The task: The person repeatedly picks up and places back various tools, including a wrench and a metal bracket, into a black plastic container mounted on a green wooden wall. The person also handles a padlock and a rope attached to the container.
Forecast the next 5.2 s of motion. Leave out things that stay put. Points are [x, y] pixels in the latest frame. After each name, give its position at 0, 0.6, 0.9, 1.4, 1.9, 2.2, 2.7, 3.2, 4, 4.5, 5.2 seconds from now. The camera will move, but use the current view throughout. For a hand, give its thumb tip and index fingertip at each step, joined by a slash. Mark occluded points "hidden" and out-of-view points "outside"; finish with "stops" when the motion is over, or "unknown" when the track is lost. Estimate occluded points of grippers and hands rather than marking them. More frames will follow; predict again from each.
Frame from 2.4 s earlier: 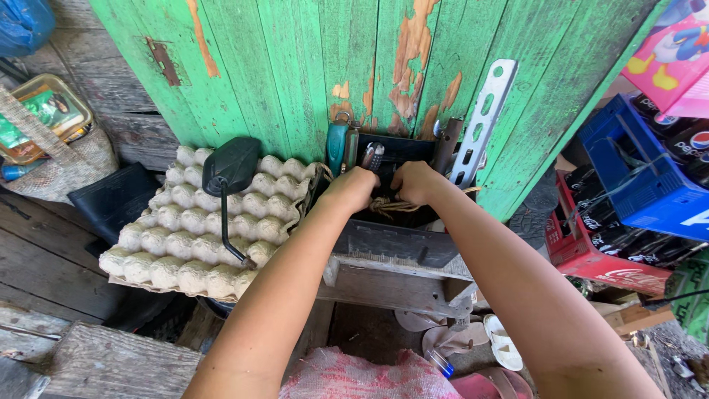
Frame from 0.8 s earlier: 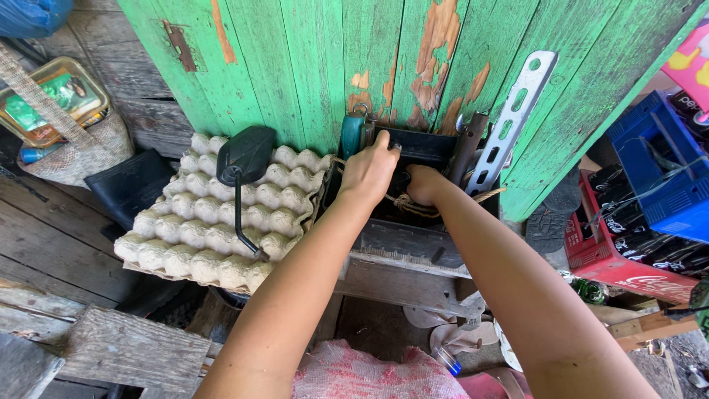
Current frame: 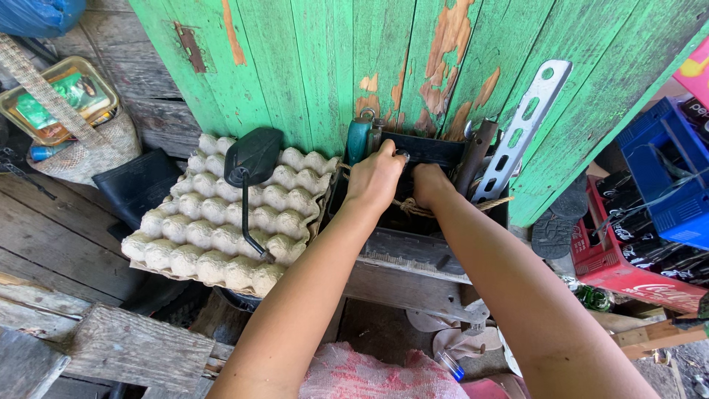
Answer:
silver locking pliers: [402, 156] [405, 158] [404, 156] [400, 165] [401, 157] [400, 160] [402, 157] [403, 156] [411, 168] [414, 173] hidden
left hand: [395, 169]/[400, 161] [388, 178]/[405, 163] [390, 178]/[404, 164] [388, 173]/[402, 160] [389, 179]/[405, 169] [389, 176]/[399, 165] [395, 171]/[400, 168] [397, 168]/[400, 165] [387, 174]/[391, 167] [389, 181]/[392, 169] [423, 185]/[425, 186]
right hand: [420, 190]/[415, 182] [422, 192]/[413, 186] [423, 190]/[412, 185] [422, 185]/[409, 178] [424, 189]/[415, 184] [423, 184]/[414, 179] [427, 186]/[422, 180] [423, 188]/[418, 192] [444, 174]/[428, 164] [450, 209]/[440, 184] [447, 240]/[431, 232]

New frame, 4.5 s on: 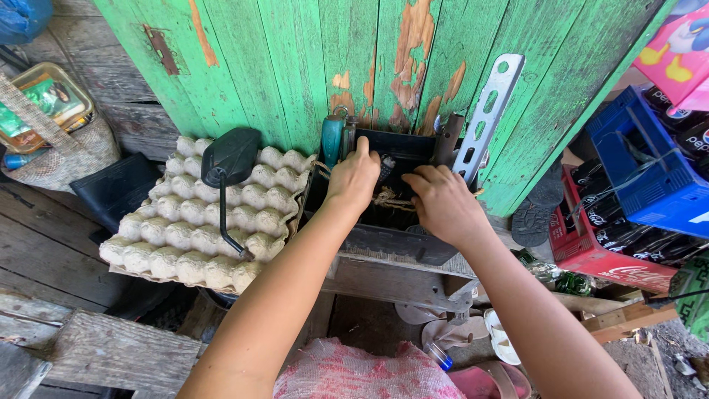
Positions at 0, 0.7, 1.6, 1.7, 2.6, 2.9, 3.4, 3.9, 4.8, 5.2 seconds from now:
rusty brown metal tube: [448, 141] [448, 141] [448, 141] [448, 141] [450, 144] [456, 148] [459, 152] [462, 146] [461, 155] [461, 155]
left hand: [363, 175]/[365, 163] [396, 176]/[399, 178] [380, 168]/[397, 149] [393, 169]/[410, 162] [445, 169]/[436, 138] [446, 173]/[441, 142] [446, 168]/[439, 152] [452, 167]/[433, 129] [443, 130]/[444, 97] [426, 121]/[422, 104]
right hand: [420, 198]/[409, 175] [418, 228]/[403, 222] [427, 187]/[420, 176] [432, 183]/[423, 171] [486, 156]/[488, 142] [486, 152]/[491, 139] [489, 131]/[496, 127] [492, 138]/[505, 128] [498, 134]/[493, 125] [481, 138]/[475, 133]

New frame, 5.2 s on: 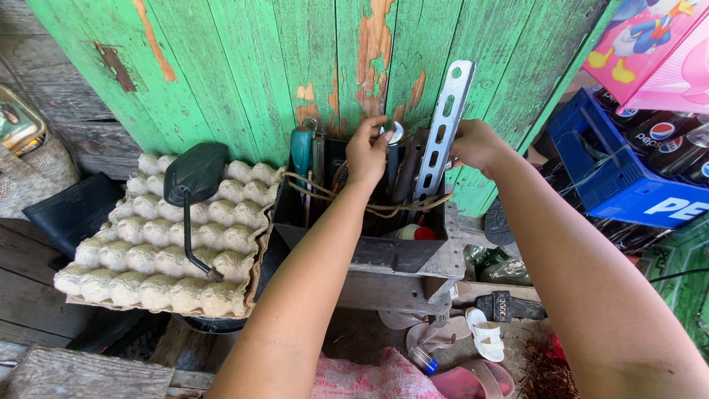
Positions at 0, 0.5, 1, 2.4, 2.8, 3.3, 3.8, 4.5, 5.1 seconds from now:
rusty brown metal tube: [408, 168] [408, 168] [408, 168] [408, 168] [392, 186] [384, 196] [401, 175] [410, 171] [410, 171]
left hand: [391, 134]/[386, 117] [378, 131]/[376, 117] [396, 141]/[390, 110] [389, 140]/[380, 139] [395, 166]/[388, 163] [384, 186]/[390, 179] [392, 187]/[389, 175] [403, 201]/[381, 173] [399, 208]/[379, 152]
right hand: [444, 148]/[439, 143] [423, 135]/[419, 133] [452, 157]/[443, 147] [403, 152]/[401, 153] [406, 177]/[410, 169] [403, 175]/[404, 166] [425, 140]/[416, 139] [412, 113]/[394, 107] [450, 174]/[449, 157]

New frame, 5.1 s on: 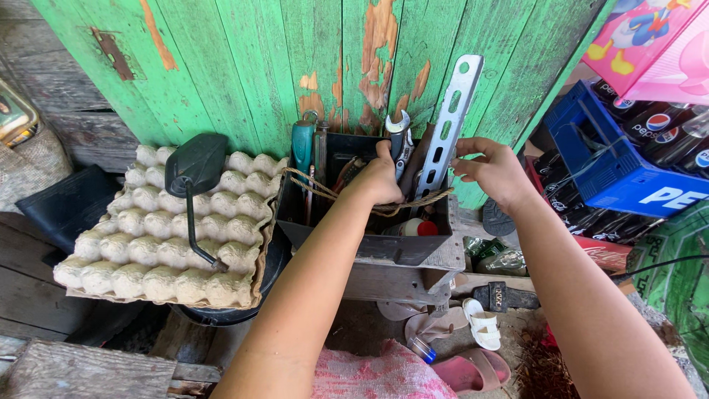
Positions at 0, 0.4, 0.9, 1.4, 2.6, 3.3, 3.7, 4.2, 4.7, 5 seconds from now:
rusty brown metal tube: [417, 160] [413, 146] [401, 156] stops
teal-handled screwdriver: [302, 143] [302, 143] [302, 143] [302, 143] [305, 136] [301, 145] [301, 143] [303, 164] [301, 166] [301, 159]
left hand: [404, 200]/[383, 143] [411, 191]/[385, 143] [409, 202]/[386, 152] [355, 156]/[358, 136] [301, 154]/[296, 107] [293, 175]/[283, 129] [288, 160]/[280, 123] [299, 153]/[295, 131] [302, 134]/[297, 105] [308, 126]/[315, 104]
right hand: [458, 165]/[456, 148] [455, 168]/[459, 146] [468, 144]/[489, 116] [377, 151]/[381, 112] [314, 163]/[329, 135] [310, 193]/[307, 194] [314, 159]/[329, 142] [320, 160]/[332, 138] [324, 159]/[337, 129] [318, 165]/[332, 134]

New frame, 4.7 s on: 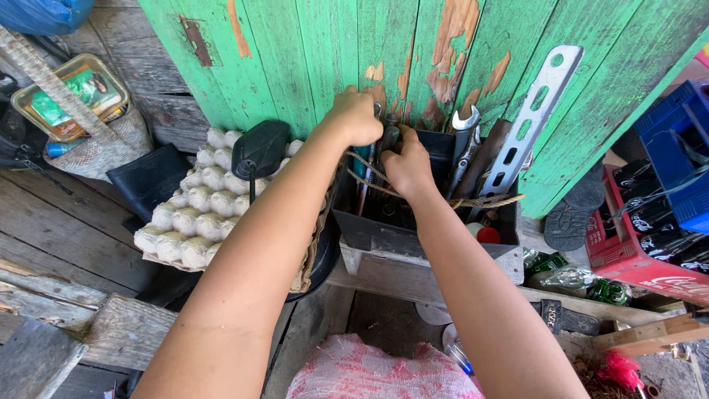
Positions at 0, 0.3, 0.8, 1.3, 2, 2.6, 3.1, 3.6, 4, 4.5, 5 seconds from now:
teal-handled screwdriver: [361, 157] [361, 151] [364, 146] hidden hidden [367, 132] [367, 132] [367, 132] [367, 132] [367, 132] [373, 126]
metal socket wrench: [389, 139] [390, 137] [389, 136] [397, 135] [406, 133] [385, 155] [396, 141] stops
thin blue tweezers: hidden hidden hidden hidden hidden [371, 103] [416, 114] [484, 172] [494, 186] hidden hidden
left hand: [366, 125]/[364, 96] [372, 118]/[381, 96] [364, 124]/[390, 113] [370, 142]/[370, 133] [383, 126]/[385, 120] [365, 45]/[363, 48] [420, 74]/[418, 71] [497, 146]/[497, 141] [495, 178]/[490, 163] [475, 172]/[486, 172] [373, 140]/[379, 93]
right hand: [386, 152]/[403, 122] [381, 158]/[397, 127] [392, 166]/[383, 146] [396, 165]/[391, 150] [398, 164]/[394, 145] [378, 161]/[397, 145] [437, 156]/[430, 147] [496, 184]/[494, 174] [510, 179]/[509, 168] [500, 164]/[496, 152] [410, 141]/[407, 132]

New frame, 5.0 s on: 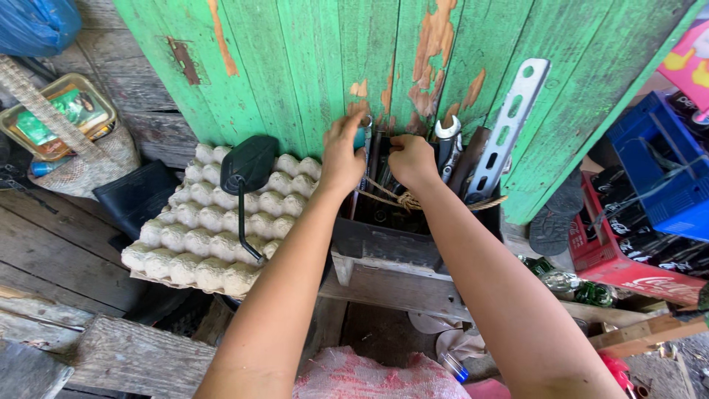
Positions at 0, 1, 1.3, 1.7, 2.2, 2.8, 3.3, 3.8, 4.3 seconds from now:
teal-handled screwdriver: [360, 137] [352, 139] [351, 138] [355, 136] [320, 85] [325, 87] [330, 72] [339, 86] [350, 102]
metal socket wrench: [368, 139] [351, 127] [349, 128] [351, 128] [352, 138] [354, 137] stops
left hand: [361, 151]/[364, 106] [358, 141]/[353, 113] [356, 141]/[350, 112] [357, 138]/[356, 111] [328, 84]/[318, 49] [340, 92]/[343, 69] [346, 79]/[350, 52] [356, 91]/[361, 69] [358, 104]/[356, 80]
right hand: [396, 151]/[394, 142] [358, 167]/[351, 159] [357, 165]/[351, 157] [363, 167]/[356, 158] [363, 168]/[358, 167] [358, 172]/[350, 171] [353, 173]/[347, 169] [355, 172]/[346, 167] [359, 163]/[358, 158]

